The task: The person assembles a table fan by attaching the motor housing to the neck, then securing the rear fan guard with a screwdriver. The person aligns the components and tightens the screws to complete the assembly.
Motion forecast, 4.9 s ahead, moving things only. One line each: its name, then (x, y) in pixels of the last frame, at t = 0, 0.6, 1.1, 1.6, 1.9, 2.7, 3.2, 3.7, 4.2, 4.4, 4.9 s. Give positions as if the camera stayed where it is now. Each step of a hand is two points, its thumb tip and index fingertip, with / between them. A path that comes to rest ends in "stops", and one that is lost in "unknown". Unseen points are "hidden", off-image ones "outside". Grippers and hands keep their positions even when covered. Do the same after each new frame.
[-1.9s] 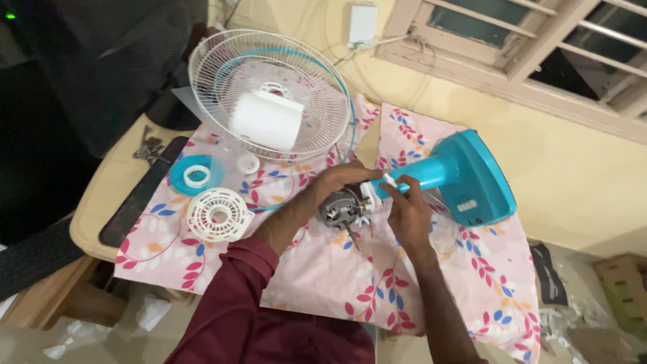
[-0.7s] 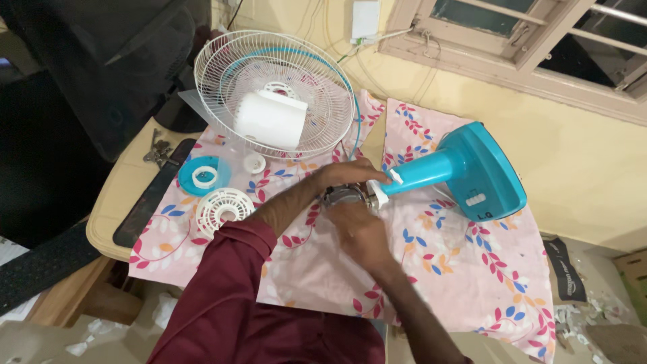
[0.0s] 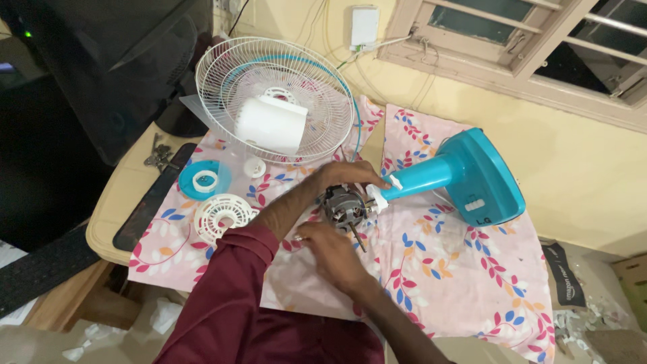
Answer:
yellow-handled screwdriver: (299, 238) (412, 183) (409, 180) (403, 175) (403, 171) (409, 173) (406, 171) (401, 169) (400, 178) (404, 173) (404, 172)
right hand: (306, 244)/(302, 233) (422, 185)/(425, 173) (420, 179)/(422, 167) (408, 175)/(415, 167) (403, 167)/(407, 158) (400, 168)/(405, 154) (397, 170)/(407, 163) (392, 166)/(397, 152) (403, 167)/(407, 157) stops

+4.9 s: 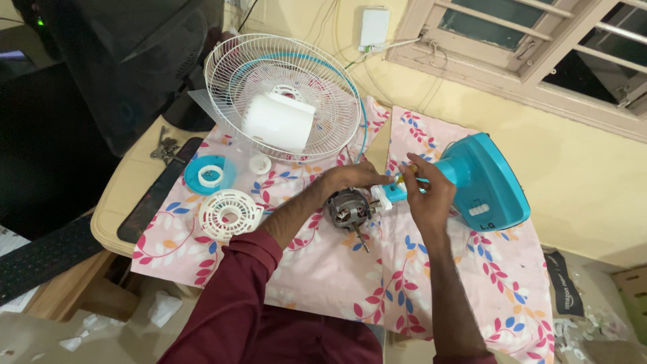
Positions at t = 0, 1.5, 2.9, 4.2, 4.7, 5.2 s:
left hand: (394, 182)/(374, 192) (391, 179)/(373, 193) (389, 179)/(384, 193) (383, 184)/(381, 185) (384, 184)/(384, 183) (401, 187)/(396, 168)

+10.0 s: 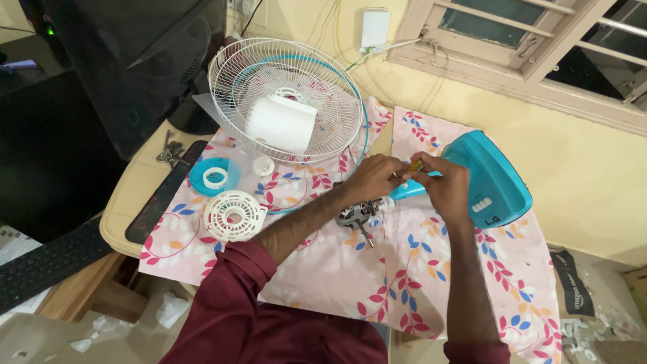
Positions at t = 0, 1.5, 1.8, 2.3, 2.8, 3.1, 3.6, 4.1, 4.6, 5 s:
teal fan base with neck: (481, 177) (474, 177) (477, 184) (476, 172) (471, 172) stops
yellow-handled screwdriver: (413, 167) (423, 203) (413, 219) (419, 218) (421, 209) (422, 204) (424, 195) (424, 196) (419, 189) (418, 196)
left hand: (404, 180)/(403, 174) (383, 221)/(387, 190) (383, 218)/(383, 184) (382, 220)/(382, 182) (383, 219)/(383, 175) (383, 220)/(383, 178) (382, 219)/(383, 179) (383, 218)/(383, 174) (382, 217)/(383, 175) (387, 219)/(382, 174)
right hand: (410, 172)/(416, 157) (430, 179)/(427, 185) (428, 180)/(423, 182) (424, 173)/(426, 182) (422, 177)/(423, 182) (405, 188)/(414, 174) (413, 192)/(412, 172) (408, 187)/(408, 164) (396, 186)/(404, 160) (400, 185)/(412, 176)

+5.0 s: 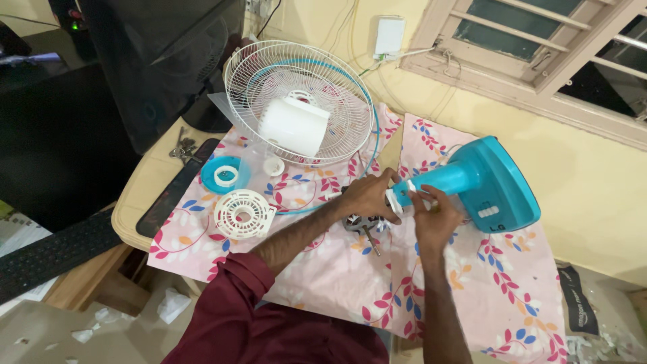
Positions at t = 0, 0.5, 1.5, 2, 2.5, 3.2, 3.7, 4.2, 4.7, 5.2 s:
teal fan base with neck: (481, 183) (481, 182) (480, 181) (478, 182) (479, 183) (494, 207) (485, 201) (467, 196) (473, 193) (473, 191)
grey metal fan motor: (363, 216) (362, 215) (362, 215) (361, 214) (362, 214) (354, 212) (353, 210) (336, 206) (342, 213) (344, 212)
yellow-handled screwdriver: (429, 203) (426, 193) (413, 193) (407, 193) (428, 198) hidden hidden hidden (415, 198) (403, 195)
white wing knob: (411, 187) (411, 187) (412, 188) (410, 188) (408, 188) (412, 195) (410, 192) (392, 188) stops
left hand: (396, 224)/(392, 179) (394, 223)/(392, 180) (395, 221)/(390, 178) (394, 220)/(392, 175) (392, 220)/(395, 181) (388, 221)/(403, 185) (387, 218)/(400, 196) (368, 214)/(381, 185) (377, 216)/(389, 186) (377, 216)/(387, 177)
right hand: (411, 191)/(423, 183) (410, 193)/(418, 180) (422, 199)/(409, 181) (401, 179)/(402, 171) (405, 189)/(414, 172) (414, 207)/(404, 182) (414, 204)/(406, 179) (393, 200)/(386, 172) (388, 194)/(400, 184) (390, 185)/(397, 173)

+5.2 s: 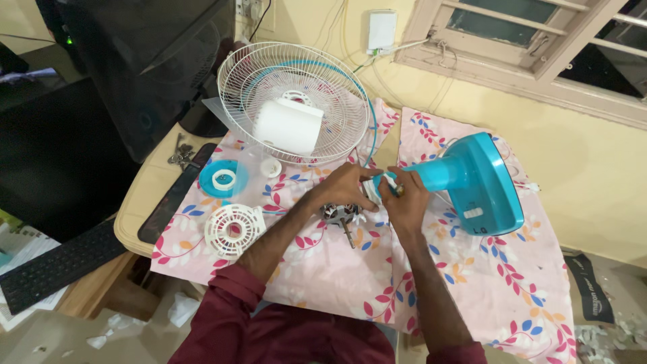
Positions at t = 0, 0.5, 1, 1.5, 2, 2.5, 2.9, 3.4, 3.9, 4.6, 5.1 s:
teal fan base with neck: (468, 181) (469, 183) (469, 183) (468, 178) (471, 186) (460, 173) (462, 175) (461, 168) (467, 178) (464, 180) (457, 170)
yellow-handled screwdriver: (398, 189) (414, 186) (413, 183) (443, 190) (442, 199) (434, 191) (428, 184) (429, 179) (429, 184) stops
left hand: (374, 211)/(382, 172) (371, 209)/(382, 175) (369, 209)/(381, 178) (370, 208)/(374, 173) (369, 210)/(374, 164) (369, 207)/(372, 173) (368, 215)/(361, 194) (366, 213)/(357, 197) (367, 211)/(359, 193) stops
right hand: (385, 179)/(391, 167) (393, 188)/(385, 166) (383, 183)/(401, 163) (419, 167)/(440, 174) (424, 177)/(421, 181) (419, 167)/(420, 174) (413, 164)/(419, 165) (405, 161)/(416, 162) (411, 162)/(418, 167) (411, 163)/(420, 168) (417, 172)/(423, 173)

